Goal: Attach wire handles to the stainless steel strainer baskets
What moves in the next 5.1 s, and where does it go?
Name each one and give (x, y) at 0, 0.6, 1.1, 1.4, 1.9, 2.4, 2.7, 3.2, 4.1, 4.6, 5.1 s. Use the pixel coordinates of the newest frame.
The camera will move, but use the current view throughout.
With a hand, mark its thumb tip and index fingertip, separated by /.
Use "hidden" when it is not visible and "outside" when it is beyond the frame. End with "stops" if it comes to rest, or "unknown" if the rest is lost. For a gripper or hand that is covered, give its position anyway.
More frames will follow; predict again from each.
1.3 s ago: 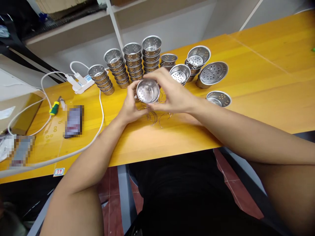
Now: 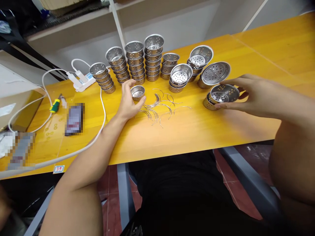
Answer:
perforated steel strainer basket: (223, 94) (196, 88) (197, 87) (197, 87) (197, 87) (198, 88) (208, 85) (227, 81) stops
perforated steel strainer basket: (210, 103) (190, 96) hidden hidden hidden hidden hidden hidden (217, 92) stops
stack of steel strainer baskets: (180, 78) (180, 78) (180, 78) (180, 78) (180, 78) (186, 74) (197, 71) (212, 66) stops
stack of steel strainer baskets: (199, 59) (199, 59) (199, 59) (199, 59) (199, 59) (199, 59) (208, 51) stops
leaning stack of steel strainer baskets: (215, 75) (215, 75) (215, 75) (215, 75) (215, 75) (215, 75) (222, 68) (239, 63) stops
thin curved wire handle: hidden hidden hidden hidden hidden hidden hidden hidden (152, 104) (155, 96) (153, 88)
left hand: (146, 100)/(136, 82) (142, 100)/(131, 86) (140, 102)/(131, 84) (138, 102)/(133, 84) (141, 101)/(135, 85) (141, 101)/(135, 86) (141, 102)/(135, 87) (141, 102)/(136, 87) (146, 101)/(138, 84) (148, 98)/(136, 83) (151, 100)/(138, 81)
right hand: (211, 104)/(217, 86) (190, 98)/(197, 84) (158, 111)/(154, 105) (154, 109)/(151, 103) (154, 105)/(153, 106) (156, 89)/(159, 75) (165, 84)/(165, 72) (173, 75)/(176, 69) (155, 105)/(154, 107) (154, 97)/(155, 98) (148, 88)/(154, 89)

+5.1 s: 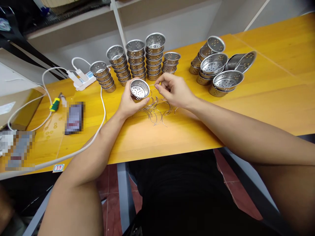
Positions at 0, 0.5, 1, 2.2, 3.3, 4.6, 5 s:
perforated steel strainer basket: (139, 90) (147, 95) (145, 95) (143, 93) (144, 95) (182, 79) (182, 81)
thin curved wire handle: (154, 87) (152, 90) (149, 92) (147, 89) (146, 91) hidden hidden
left hand: (152, 99)/(139, 80) (157, 106)/(146, 86) (154, 103)/(147, 88) (151, 103)/(142, 83) (152, 106)/(145, 84) (149, 102)/(143, 82) (149, 102)/(143, 83)
right hand: (149, 86)/(155, 88) (146, 88)/(152, 89) (146, 95)/(148, 93) (151, 96)/(147, 87) (150, 107)/(142, 100) (168, 81)/(174, 70) (165, 76)/(168, 68)

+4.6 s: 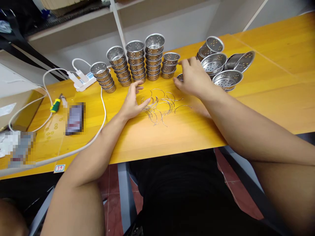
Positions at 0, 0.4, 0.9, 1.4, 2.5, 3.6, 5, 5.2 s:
perforated steel strainer basket: (171, 58) (174, 57) (175, 48) (140, 90) (128, 87) (131, 86) (146, 95) (145, 95)
perforated steel strainer basket: (169, 68) (170, 67) (169, 57) (139, 100) (127, 95) (129, 97) (126, 94) (126, 94)
thin curved wire handle: hidden hidden hidden hidden (149, 106) (154, 84) (150, 91) (150, 91)
left hand: (149, 103)/(142, 82) (149, 102)/(143, 84) (149, 101)/(141, 81) (151, 104)/(142, 83) (135, 95)/(127, 84) (139, 95)/(125, 75) (156, 110)/(143, 87) (157, 110)/(143, 87)
right hand: (167, 81)/(173, 70) (165, 76)/(168, 68) (168, 67)/(167, 65) (151, 100)/(143, 99) (151, 106)/(151, 109) (153, 87)/(154, 87) (148, 90)/(150, 92) (148, 90)/(150, 92)

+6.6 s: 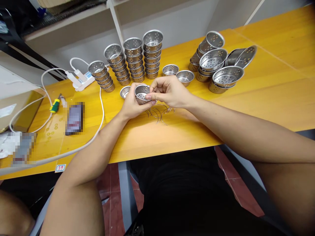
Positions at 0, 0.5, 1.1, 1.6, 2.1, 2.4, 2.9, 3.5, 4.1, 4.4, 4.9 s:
perforated steel strainer basket: (143, 94) (142, 93) (138, 92) (143, 94) (188, 59) (183, 74) (186, 74) (190, 73) stops
perforated steel strainer basket: (125, 92) (125, 92) (125, 92) (125, 92) (125, 92) (125, 92) (125, 92) (130, 93) (133, 97) (128, 94) (130, 94)
perforated steel strainer basket: (170, 70) (170, 70) (170, 70) (170, 70) (170, 70) (170, 70) (168, 72) (161, 72) (134, 87) (128, 84) (129, 85)
left hand: (155, 106)/(145, 88) (154, 104)/(143, 86) (150, 103)/(139, 82) (155, 111)/(141, 81) (141, 93)/(131, 79) (138, 94)/(132, 81) (139, 95)/(133, 83) (139, 95)/(134, 83) (145, 96)/(133, 76) (138, 92)/(125, 75) (138, 93)/(126, 76)
right hand: (146, 102)/(151, 95) (145, 98)/(146, 93) (149, 97)/(142, 95) (144, 109)/(137, 84) (175, 71)/(181, 47) (174, 83)/(177, 70) (164, 78)/(165, 77) (159, 80)/(155, 79) (148, 102)/(139, 102) (150, 106)/(144, 95) (153, 101)/(152, 104)

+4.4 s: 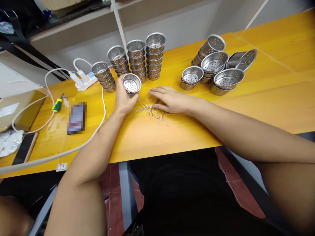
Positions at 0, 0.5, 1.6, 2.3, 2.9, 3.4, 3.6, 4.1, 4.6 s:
perforated steel strainer basket: (131, 84) (133, 85) (135, 86) (135, 86) (135, 90) (145, 98) (146, 98) (143, 93) (147, 94)
thin curved wire handle: hidden (152, 103) (157, 87) (158, 90) (161, 89) (157, 88) (155, 92) (154, 82) (152, 90)
left hand: (140, 93)/(127, 76) (140, 93)/(128, 76) (146, 96)/(133, 75) (146, 98)/(133, 76) (146, 100)/(135, 81) (154, 109)/(148, 86) (155, 109)/(150, 91) (154, 106)/(143, 84) (159, 108)/(146, 85)
right hand: (152, 107)/(146, 96) (155, 102)/(154, 105) (157, 89)/(154, 86) (162, 89)/(155, 86) (167, 90)/(161, 91) (155, 83)/(152, 83) (152, 91)/(152, 93) (153, 85)/(155, 86) (150, 90)/(150, 88)

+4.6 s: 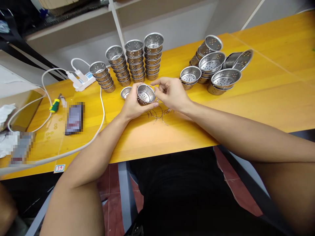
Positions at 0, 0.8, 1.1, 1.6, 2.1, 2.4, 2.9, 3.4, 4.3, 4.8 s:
perforated steel strainer basket: (190, 75) (190, 75) (190, 75) (190, 75) (190, 75) (190, 75) (190, 75) (190, 75) (190, 62) (185, 77)
thin curved wire handle: (151, 90) (146, 94) (149, 95) (148, 95) (148, 89) (146, 90) (144, 88) (145, 91) hidden hidden
left hand: (157, 108)/(145, 85) (152, 103)/(146, 89) (156, 109)/(148, 89) (157, 106)/(150, 91) (152, 103)/(143, 84) (152, 105)/(142, 83) stops
right hand: (149, 90)/(148, 88) (147, 97)/(149, 96) (148, 99)/(153, 94) (143, 102)/(151, 97) (150, 94)/(148, 92) (151, 100)/(144, 97) (151, 101)/(145, 94) (151, 102)/(144, 97) (196, 66)/(192, 66) (189, 79)/(187, 82)

